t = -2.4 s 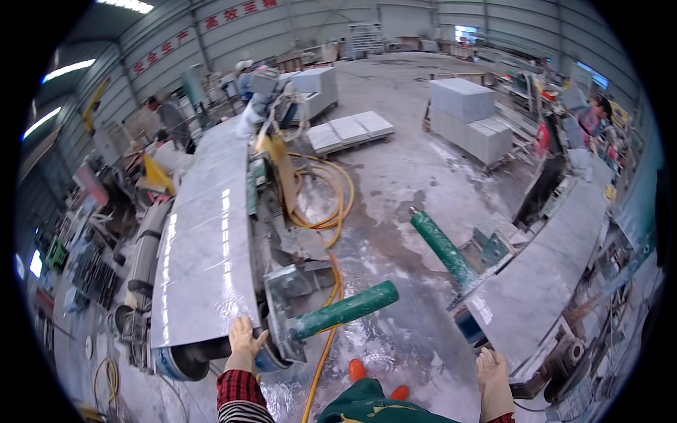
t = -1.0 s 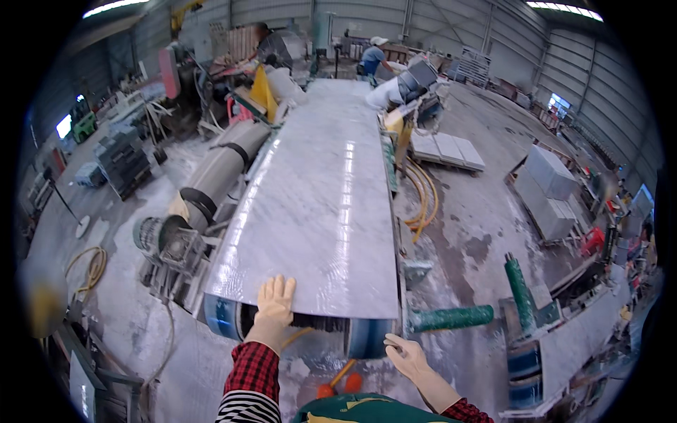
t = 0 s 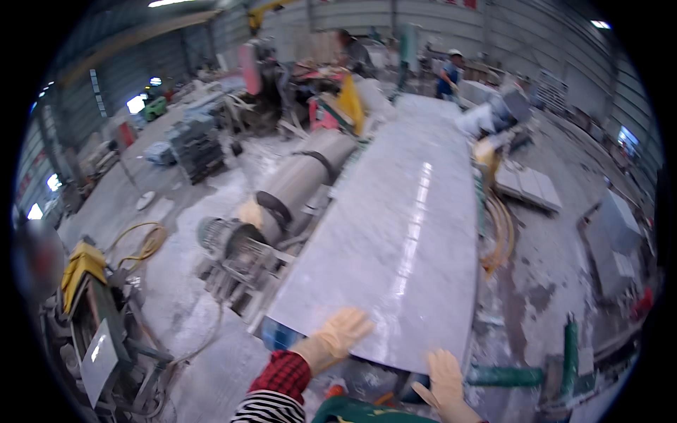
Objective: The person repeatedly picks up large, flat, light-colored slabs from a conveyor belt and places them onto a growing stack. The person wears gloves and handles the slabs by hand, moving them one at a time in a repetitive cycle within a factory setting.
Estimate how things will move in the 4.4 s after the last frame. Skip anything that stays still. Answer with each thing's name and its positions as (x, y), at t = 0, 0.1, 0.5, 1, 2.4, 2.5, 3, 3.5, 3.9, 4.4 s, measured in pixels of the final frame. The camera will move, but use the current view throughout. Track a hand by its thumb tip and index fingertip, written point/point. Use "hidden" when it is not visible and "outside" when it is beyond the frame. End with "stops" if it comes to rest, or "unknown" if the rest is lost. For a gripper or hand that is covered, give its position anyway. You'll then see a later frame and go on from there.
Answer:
light grey marble slab: (381, 307) (381, 307) (381, 307) (381, 307) (381, 307) (381, 307) (381, 307) (376, 320) (387, 304) (388, 299)
left hand: (350, 345)/(372, 323) (355, 344)/(376, 324) (359, 341)/(375, 322) (356, 345)/(373, 326) (355, 345)/(370, 330) (355, 345)/(370, 331) (355, 346)/(371, 332) (355, 352)/(371, 335) (324, 332)/(353, 320) (313, 327)/(346, 305)
right hand: (416, 385)/(433, 357) (418, 388)/(435, 357) (403, 375)/(417, 344) (402, 365)/(402, 343) (402, 365)/(399, 346) (402, 366)/(399, 346) (404, 369)/(400, 347) (400, 366)/(399, 350) (387, 349)/(386, 334) (376, 359)/(374, 347)

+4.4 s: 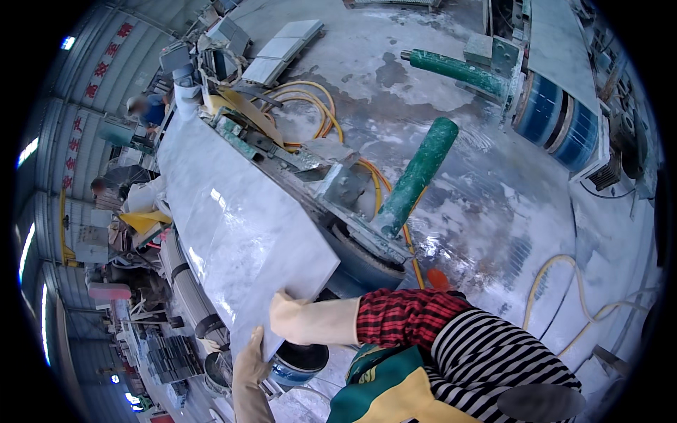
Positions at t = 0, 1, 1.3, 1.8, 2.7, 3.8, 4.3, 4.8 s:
light grey marble slab: (277, 277) (270, 319) (264, 320) (250, 315) (294, 318) (316, 297) (318, 297) (325, 296)
left hand: (269, 359)/(258, 327) (285, 345)/(281, 337) (284, 350)/(276, 343) (277, 336)/(277, 326) (311, 358)/(296, 351) (308, 356)/(290, 342) (274, 302)/(259, 290) (276, 300)/(262, 289)
right hand: (307, 326)/(300, 320) (298, 323)/(283, 318) (308, 317)/(286, 316) (264, 328)/(279, 312) (338, 325)/(318, 320) (362, 337)/(354, 336) (367, 336)/(369, 327) (366, 319)/(379, 325)

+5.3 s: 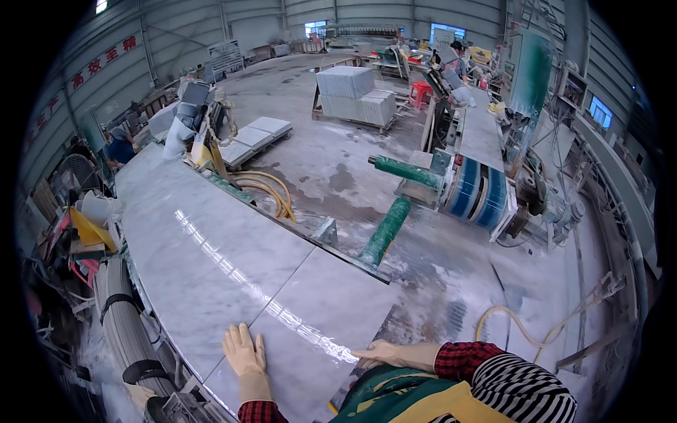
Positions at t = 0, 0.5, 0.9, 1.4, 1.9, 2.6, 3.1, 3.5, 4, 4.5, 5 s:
light grey marble slab: (307, 336) (309, 335) (308, 336) (311, 339) (316, 330) (378, 242) (459, 216) (467, 220) (470, 214) (475, 202) (478, 194)
left hand: (258, 338)/(241, 326) (258, 339)/(244, 327) (259, 340)/(244, 329) (259, 343)/(243, 337) (251, 354)/(239, 364) (305, 256)/(288, 275) (423, 212)/(420, 228) (431, 213)/(422, 230) (436, 209)/(423, 224) (440, 199)/(436, 210) (442, 217)/(444, 222)
right hand: (353, 350)/(360, 363) (349, 359)/(361, 369) (350, 360)/(362, 370) (349, 362)/(364, 373) (351, 367)/(346, 373) (402, 274)/(399, 281) (484, 212)/(481, 218) (491, 223)/(487, 227) (482, 280)/(474, 287) (495, 249)/(487, 256) (501, 238)/(494, 247)

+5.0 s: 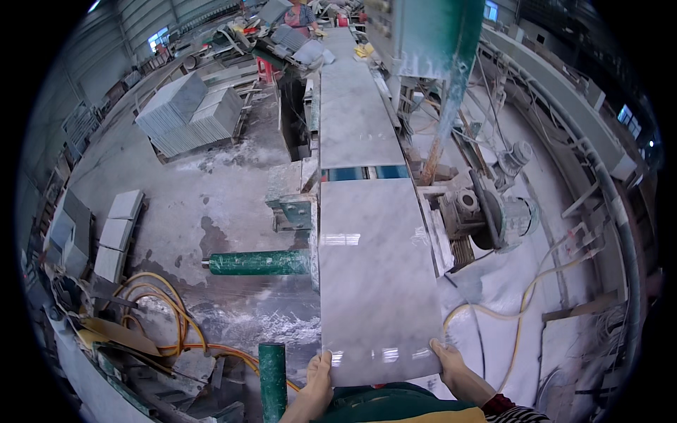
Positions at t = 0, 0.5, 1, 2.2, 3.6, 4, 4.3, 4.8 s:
light grey marble slab: (378, 277) (367, 255) (374, 244) (378, 242) (358, 234) stops
left hand: (329, 352)/(337, 354) (326, 327)/(335, 331) (326, 323)/(335, 328) (326, 304)/(334, 302) (284, 318)/(293, 317) (185, 390)/(185, 391) outside outside
right hand: (434, 338)/(426, 342) (427, 320)/(423, 325) (426, 310)/(420, 316) (423, 300)/(416, 305) (412, 322)/(401, 325) (379, 327)/(377, 330) (361, 324)/(360, 328) (354, 311)/(353, 315)

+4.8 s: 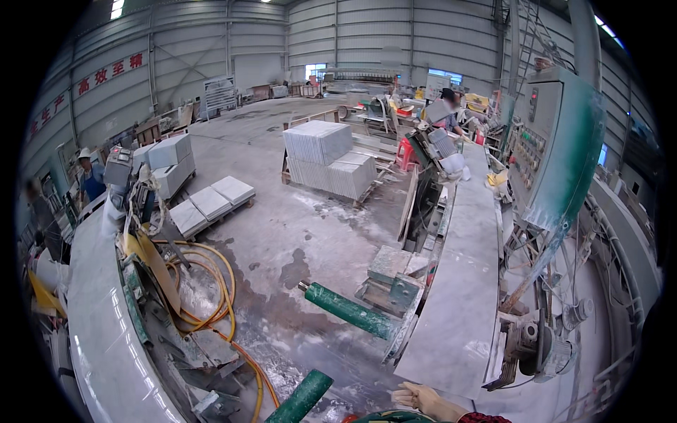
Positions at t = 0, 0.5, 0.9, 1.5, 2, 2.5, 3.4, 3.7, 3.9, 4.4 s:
left hand: outside outside/(175, 422) outside outside outside outside outside outside outside outside
right hand: (406, 383)/(399, 388) (418, 377)/(409, 380) (420, 371)/(410, 377) (425, 370)/(417, 374) (405, 392)/(401, 396) (391, 403)/(388, 404) outside outside outside outside

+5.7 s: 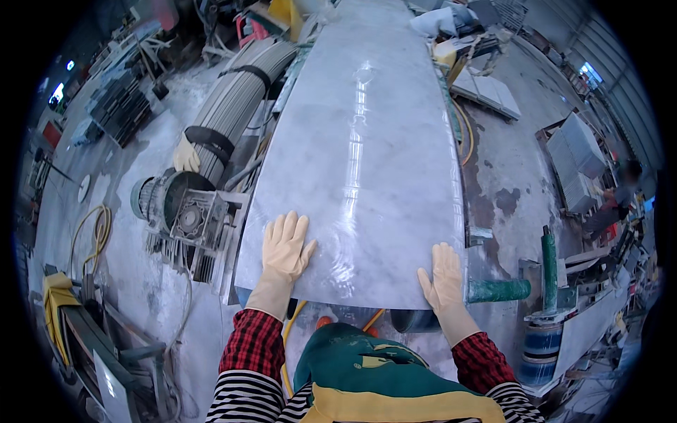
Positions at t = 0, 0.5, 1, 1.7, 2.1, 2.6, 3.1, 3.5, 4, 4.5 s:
light grey marble slab: (354, 233) (354, 233) (354, 233) (354, 233) (370, 250) (371, 254) (392, 232) (402, 237) (357, 264) (332, 241)
left hand: (313, 243)/(304, 219) (310, 239)/(304, 216) (317, 252)/(302, 223) (301, 249)/(291, 217) (341, 313)/(353, 276) (317, 288)/(343, 267) (289, 279)/(323, 240) (302, 287)/(332, 251) (334, 303)/(353, 277) (308, 294)/(306, 284)
right hand: (423, 271)/(438, 248) (420, 265)/(435, 244) (371, 273)/(383, 246) (396, 306)/(407, 285) (394, 307)/(406, 282) (403, 302)/(411, 284) (396, 287)/(396, 271) (404, 295)/(407, 277) (371, 304)/(366, 289) (413, 297)/(406, 271)

